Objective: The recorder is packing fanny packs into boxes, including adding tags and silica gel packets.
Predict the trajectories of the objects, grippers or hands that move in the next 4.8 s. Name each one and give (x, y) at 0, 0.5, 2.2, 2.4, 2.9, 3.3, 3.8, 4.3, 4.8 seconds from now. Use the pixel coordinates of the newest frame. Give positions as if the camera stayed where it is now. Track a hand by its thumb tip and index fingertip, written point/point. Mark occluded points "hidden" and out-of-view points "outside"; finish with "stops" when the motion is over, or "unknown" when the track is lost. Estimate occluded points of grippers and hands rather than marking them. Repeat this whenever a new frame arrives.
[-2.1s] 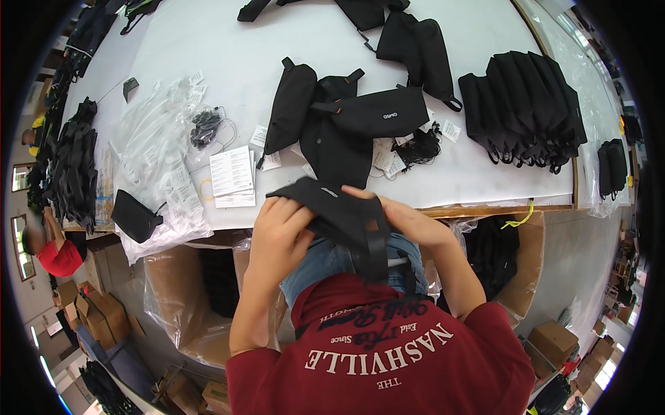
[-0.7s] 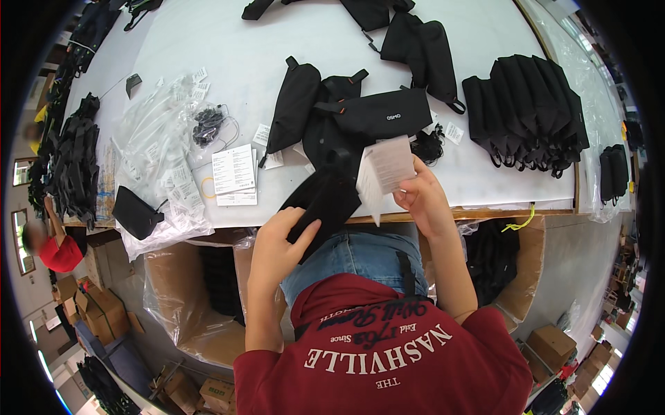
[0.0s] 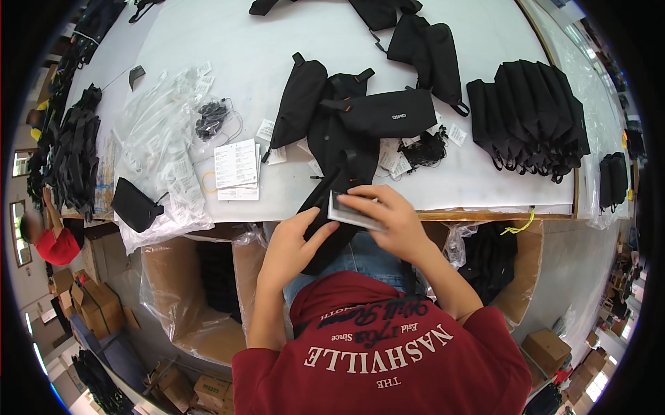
black zippered fanny pack: (327, 223) (361, 239) (342, 234) (342, 232) (344, 232) (334, 222) (294, 180) (316, 187) (349, 202)
black and white hang tag: (355, 211) (433, 144) hidden hidden hidden hidden hidden hidden hidden
white silica gel packet: (315, 167) (315, 167) (313, 168) (298, 168) (299, 169) (339, 221) hidden hidden hidden
left hand: (330, 226)/(320, 221) (347, 257)/(338, 245) (318, 168)/(306, 152) (311, 174)/(299, 164) (310, 178)/(302, 171) (294, 201)/(268, 176) (284, 193)/(294, 173) (323, 211)/(315, 176) (356, 219)/(354, 192)
right hand: (360, 220)/(344, 202) (439, 141)/(418, 145) (368, 250)/(377, 239) (371, 252)/(378, 239) (373, 259)/(381, 246) (369, 246)/(371, 232) (376, 215)/(370, 189) (392, 196)/(381, 180) (393, 170)/(400, 159)

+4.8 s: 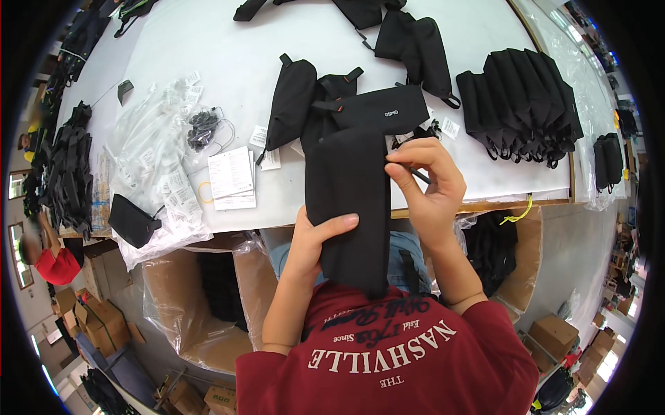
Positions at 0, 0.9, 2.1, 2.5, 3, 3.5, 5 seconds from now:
black zippered fanny pack: (348, 202) (309, 189) (323, 196) (327, 212) (303, 202) (315, 199) (305, 192)
left hand: (356, 219)/(352, 191) (304, 184)/(311, 170) (320, 209)/(329, 183) (295, 223)/(336, 190) (284, 198)/(297, 211) (307, 209)/(320, 193) (294, 175)/(299, 185)
right hand: (390, 167)/(396, 156) (349, 252)/(353, 244) (352, 235)/(358, 230) (357, 191)/(362, 184) (335, 268)/(341, 249) (354, 242)/(352, 206) (342, 260)/(346, 251)

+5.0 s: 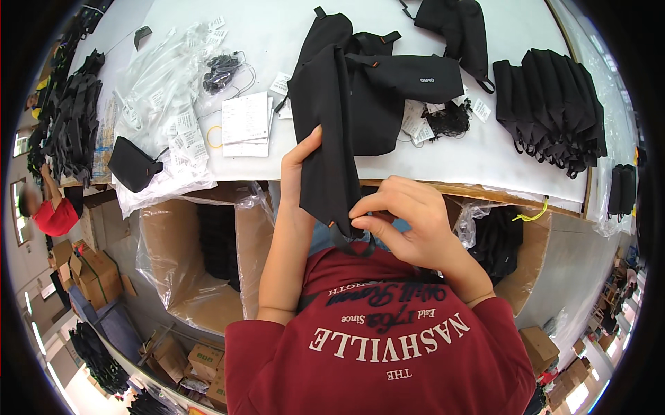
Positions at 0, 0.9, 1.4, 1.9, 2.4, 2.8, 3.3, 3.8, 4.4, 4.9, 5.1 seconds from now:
black zippered fanny pack: (327, 143) (383, 150) (555, 82) (597, 122) (606, 117) stops
black and white hang tag: (245, 118) (245, 118) (245, 118) (245, 118) (238, 118) (254, 127) (281, 126) (277, 131) (296, 132) (335, 149) (371, 168)
thin black tag string: hidden hidden hidden hidden hidden hidden (439, 144) (464, 146) (458, 138) (485, 140) (431, 155)
left hand: (316, 126)/(319, 137) (321, 157)/(314, 121) (250, 122)/(236, 110) (248, 130)/(215, 116) (233, 131)/(206, 124) (248, 138)/(224, 125) (271, 139)/(253, 122) (287, 138)/(267, 126) (312, 143)/(300, 126) (339, 159)/(334, 141) (373, 173)/(370, 155)
right hand: (358, 223)/(364, 213) (430, 178)/(430, 130) (563, 136)/(574, 119) (596, 134)/(601, 121) (493, 135)/(495, 128) (413, 152)/(419, 146) (429, 151)/(434, 150) (494, 162)/(498, 162) (460, 147)/(468, 141) (482, 147)/(486, 151) (442, 160)/(444, 162)

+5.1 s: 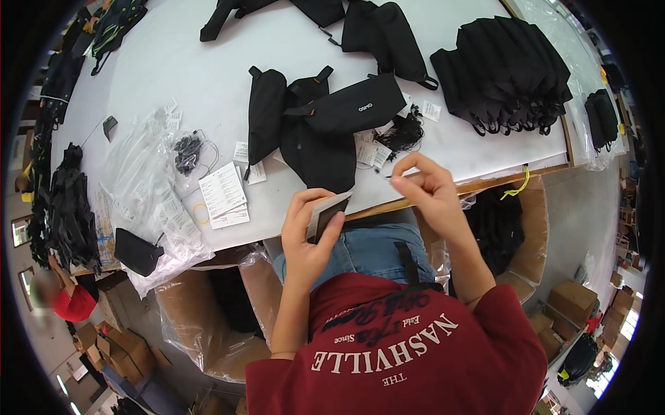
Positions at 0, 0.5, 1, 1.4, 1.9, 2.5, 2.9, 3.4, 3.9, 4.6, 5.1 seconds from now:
black zippered fanny pack: (356, 106) (356, 106) (356, 106) (356, 106) (351, 107) (368, 136) stops
black and white hang tag: (327, 216) (328, 224) (329, 232) (347, 246) (351, 210) (356, 206) (359, 203) (359, 200) (359, 197) hidden hidden
thin black tag string: (389, 176) (360, 190) (355, 210) (355, 220) (359, 193) (366, 188) (370, 186) (373, 188) (372, 188) (372, 194) (381, 188)
left hand: (337, 214)/(330, 199) (337, 218)/(330, 213) (342, 225)/(337, 216) (345, 222)/(347, 221) (296, 123)/(290, 110) (370, 200)/(357, 188) (356, 184)/(356, 179) (360, 189)/(360, 181) (358, 189)/(358, 184) (352, 183)/(351, 180) (365, 192)/(363, 189)
right hand: (394, 182)/(398, 183) (353, 208)/(358, 205) (358, 211)/(361, 203) (358, 225)/(362, 221) (361, 208)/(363, 209) (367, 190)/(367, 186) (369, 192)/(369, 188) (370, 193)/(370, 186) (371, 191)/(371, 185) (373, 191)/(375, 186) (398, 179)/(393, 171)

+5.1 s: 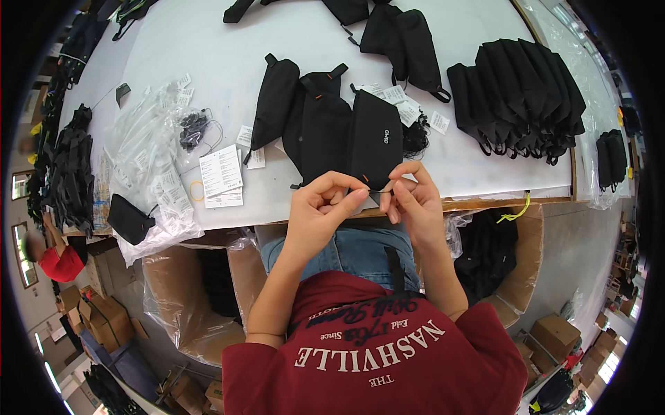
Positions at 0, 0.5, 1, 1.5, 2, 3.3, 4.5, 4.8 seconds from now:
black zippered fanny pack: (375, 137) (375, 138) (376, 140) (383, 154) (371, 186) (303, 182) (341, 268) (344, 271)
black and white hang tag: hidden hidden (377, 231) (409, 252) hidden (352, 196) (411, 137) (394, 147)
thin black tag string: (378, 191) (378, 197) (368, 210) hidden hidden hidden (409, 201) (404, 202)
left hand: (360, 192)/(359, 188) (372, 203)/(369, 202) (369, 215)/(362, 204) (399, 255)/(394, 249) (356, 210)/(368, 197) (300, 205)/(291, 195) (339, 281)/(327, 272) (350, 292)/(338, 280)
right hand: (396, 184)/(392, 176) (383, 195)/(382, 179) (374, 214)/(372, 203) (380, 164)/(392, 156) (397, 204)/(403, 198) (358, 179)/(351, 136) (420, 129)/(411, 136) (403, 133)/(387, 151)

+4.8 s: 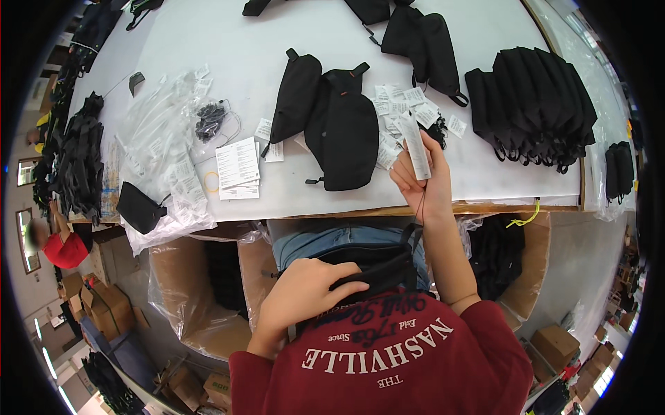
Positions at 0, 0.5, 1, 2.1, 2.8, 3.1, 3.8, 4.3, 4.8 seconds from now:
black zippered fanny pack: (362, 268) (354, 226) (363, 243) (353, 163) (362, 191) (360, 184) (321, 160) (312, 156) (313, 164)
thin black tag string: (422, 202) (435, 189) hidden hidden hidden hidden hidden hidden hidden
left hand: (365, 289)/(353, 276) (335, 249)/(330, 235) (353, 257)/(352, 243) (337, 178)/(318, 146) (359, 194)/(360, 176) (362, 188)/(363, 173) (310, 146)/(325, 136) (299, 146)/(311, 162) (305, 164)/(316, 162)
right hand: (423, 134)/(408, 151) (437, 135)/(425, 146) (379, 252)/(384, 240) (388, 207)/(403, 196) (393, 145)/(385, 122) (393, 156)/(401, 149) (359, 230)/(362, 223) (350, 246)/(353, 237) (339, 228)/(349, 220)

